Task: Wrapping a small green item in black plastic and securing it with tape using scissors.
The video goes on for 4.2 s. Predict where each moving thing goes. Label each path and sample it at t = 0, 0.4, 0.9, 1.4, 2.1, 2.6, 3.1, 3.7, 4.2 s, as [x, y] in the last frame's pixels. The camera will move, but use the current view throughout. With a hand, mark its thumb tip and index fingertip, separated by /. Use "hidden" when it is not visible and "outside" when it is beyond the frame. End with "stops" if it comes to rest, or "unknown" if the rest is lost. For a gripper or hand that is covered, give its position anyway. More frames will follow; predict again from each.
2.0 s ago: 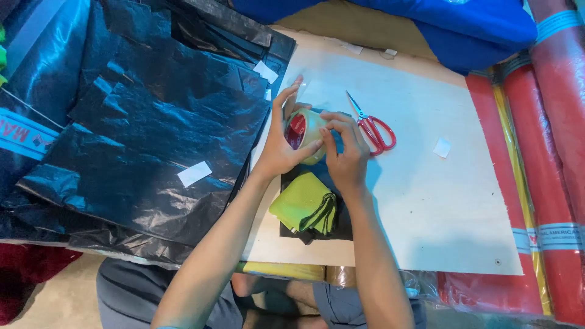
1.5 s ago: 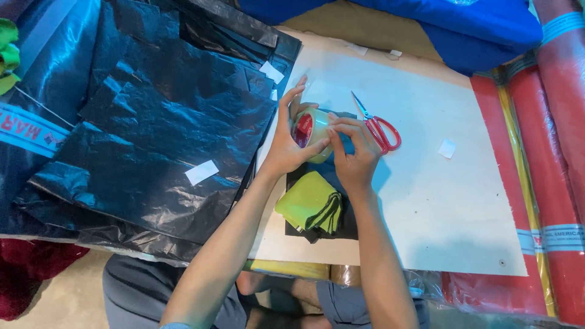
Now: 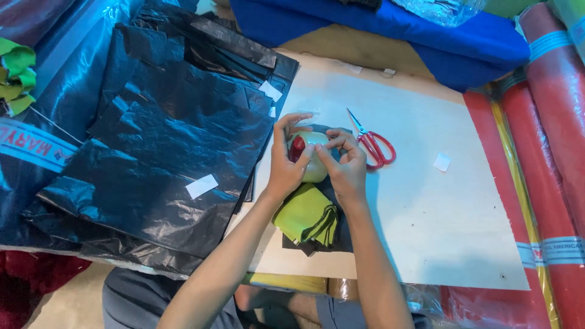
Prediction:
roll of clear packing tape: [309, 155] [307, 158] [306, 158] [348, 141] [337, 135] [328, 135] [336, 92] stops
red-handled scissors: [368, 141] [368, 141] [368, 141] [368, 141] [368, 141] [368, 141] [368, 141] [365, 141] [351, 137]
piece of clear tape: [308, 117] [299, 117] [300, 116] [305, 119] [302, 116] [297, 113] [315, 131] [326, 141] [324, 136]
left hand: [315, 143]/[300, 113] [303, 141]/[290, 112] [305, 141]/[291, 114] [308, 141]/[292, 116] [313, 142]/[292, 111] [305, 148]/[290, 113] [310, 150]/[299, 117] [316, 146]/[310, 120] [316, 149]/[306, 119]
right hand: [318, 144]/[324, 149] [323, 142]/[325, 139] [323, 143]/[324, 135] [349, 150]/[367, 136] [331, 156]/[321, 138] [312, 158]/[317, 164] [339, 146]/[336, 138] [361, 149]/[375, 148] [344, 136]/[340, 141]

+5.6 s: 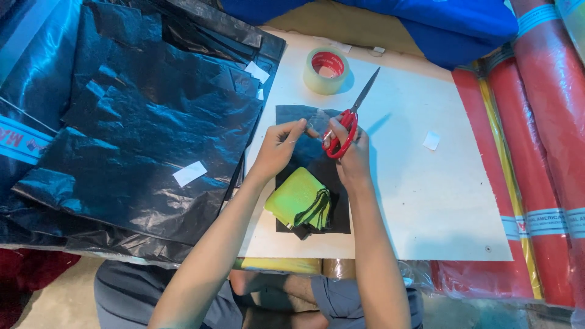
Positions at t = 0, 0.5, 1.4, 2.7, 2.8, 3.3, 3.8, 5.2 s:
red-handled scissors: [348, 120] [350, 119] [349, 119] [344, 117] [339, 116] [323, 136] [320, 149] [317, 149]
piece of clear tape: [317, 122] [322, 129] [320, 126] [310, 117] [310, 117] [282, 107] [283, 110] [295, 116]
left hand: [303, 122]/[314, 132] [316, 140]/[319, 136] [306, 136]/[306, 112] [298, 126]/[288, 106] [296, 123]/[283, 103] [282, 111]/[260, 98] [282, 109]/[261, 102] [290, 119]/[268, 98]
right hand: [336, 120]/[335, 119] [337, 118]/[335, 118] [332, 122]/[333, 122] [327, 121]/[327, 117] [322, 121]/[323, 117] [313, 136]/[320, 152] [314, 158]/[321, 159] [313, 154]/[323, 168]

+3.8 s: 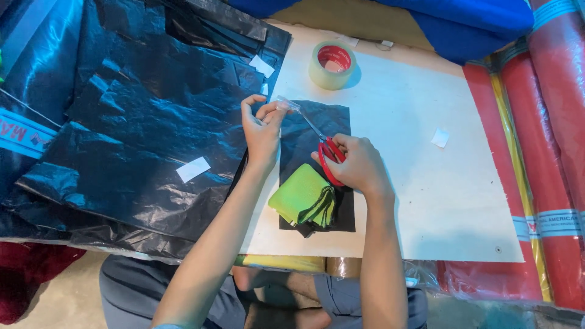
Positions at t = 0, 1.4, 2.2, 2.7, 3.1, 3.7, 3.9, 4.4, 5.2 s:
red-handled scissors: [325, 146] [323, 146] [325, 146] [323, 145] [324, 148] [324, 147] [324, 147] [325, 145] [330, 120]
piece of clear tape: [288, 105] [301, 112] [304, 117] [306, 118] [304, 116] [311, 118] [311, 118] [315, 115] [338, 85]
left hand: [287, 104]/[266, 96] [295, 115]/[273, 93] [300, 119]/[276, 92] [299, 119]/[276, 92] [296, 114]/[279, 93] [297, 117]/[283, 94] [298, 116]/[284, 94] [296, 117]/[283, 94] [297, 122]/[289, 93]
right hand: [319, 154]/[327, 156] [318, 151]/[328, 165] [318, 151]/[328, 164] [318, 150]/[330, 166] [315, 152]/[330, 170] [314, 151]/[329, 168] [314, 150]/[330, 169] [315, 148]/[330, 167] [315, 123]/[318, 125]

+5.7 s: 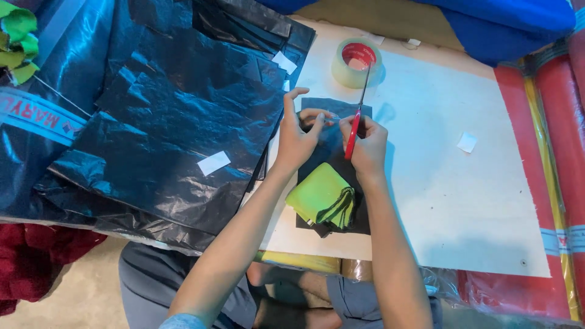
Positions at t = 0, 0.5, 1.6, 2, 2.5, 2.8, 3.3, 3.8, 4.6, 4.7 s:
red-handled scissors: [356, 119] [340, 127] [339, 129] [342, 128] [343, 129] [347, 127] [348, 127] [344, 129] [328, 140] [328, 140]
piece of clear tape: [371, 78] [343, 89] [338, 92] [342, 91] [348, 92] [353, 88] [353, 90] [348, 93] [321, 106] [322, 105]
narrow strip of clear tape: [335, 119] hidden hidden [321, 138] [319, 138] [323, 134] [329, 127] [322, 131] hidden hidden
left hand: [320, 116]/[309, 87] [317, 113]/[302, 91] [317, 115]/[297, 91] [313, 111]/[294, 90] [315, 112]/[297, 91] [313, 111]/[297, 92] [327, 118]/[324, 110] [308, 104]/[298, 98] [322, 114]/[299, 88] [321, 114]/[299, 89]
right hand: [342, 120]/[342, 127] [324, 136]/[328, 139] [325, 136]/[327, 140] [331, 132]/[329, 139] [329, 140]/[330, 140] [331, 137]/[332, 137] [330, 137]/[335, 138] [327, 140]/[333, 141] [314, 152]/[321, 154] [313, 152]/[321, 152]

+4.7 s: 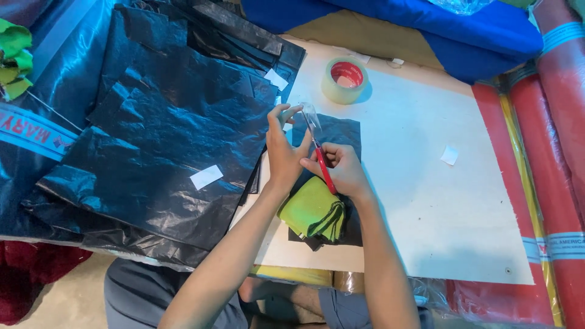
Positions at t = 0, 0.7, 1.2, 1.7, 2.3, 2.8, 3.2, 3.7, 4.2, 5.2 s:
red-handled scissors: [317, 151] [346, 132] [344, 134] [331, 145] [312, 148] [312, 146] [320, 144] [319, 150] [318, 149] [349, 133]
piece of clear tape: [311, 118] [357, 96] [353, 96] [337, 108] [309, 116] [310, 113] [313, 111] [304, 119] [304, 117] [321, 130]
narrow strip of clear tape: hidden hidden hidden hidden [291, 160] [286, 158] [290, 165] [284, 158] [279, 151] [295, 165]
left hand: [310, 126]/[289, 103] [305, 139]/[308, 110] [305, 138]/[308, 110] [276, 128]/[269, 101] [264, 128]/[251, 104] [265, 127]/[251, 105] [297, 118]/[305, 107] [296, 116]/[298, 108] [292, 113]/[294, 112] [317, 131]/[317, 127]
right hand: [302, 163]/[310, 163] [329, 137]/[331, 137] [328, 138]/[329, 138] [313, 155]/[315, 152] [291, 166]/[299, 156] [289, 164]/[300, 151] [302, 155]/[314, 154] [311, 154]/[312, 165] [311, 154]/[312, 167] [320, 140]/[330, 133]

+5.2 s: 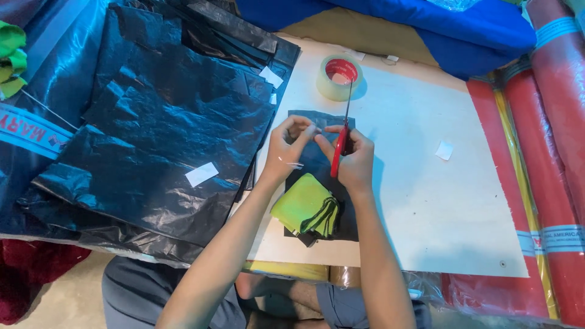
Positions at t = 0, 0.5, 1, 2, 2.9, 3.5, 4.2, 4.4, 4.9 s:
red-handled scissors: [345, 131] [348, 128] [352, 126] [348, 129] [349, 127] [352, 128] [327, 152] stops
piece of clear tape: [316, 128] [326, 129] [323, 125] [321, 124] [323, 124] [309, 108] [298, 103] [306, 113] [305, 118]
narrow strip of clear tape: [291, 164] [289, 165] [291, 164] [295, 163] [297, 165] [283, 159] [272, 153] [276, 152] [278, 151]
left hand: [313, 129]/[312, 125] [324, 139]/[319, 127] [315, 133]/[313, 120] [316, 133]/[316, 127] [313, 135]/[312, 128] [301, 123]/[299, 108] [295, 116]/[274, 104] [300, 120]/[277, 105] [299, 122]/[279, 107]
right hand: [316, 138]/[326, 131] [330, 133]/[330, 138] [335, 129]/[334, 134] [331, 132]/[333, 133] [332, 129]/[332, 130] [341, 124]/[331, 134] [321, 155]/[326, 174] stops

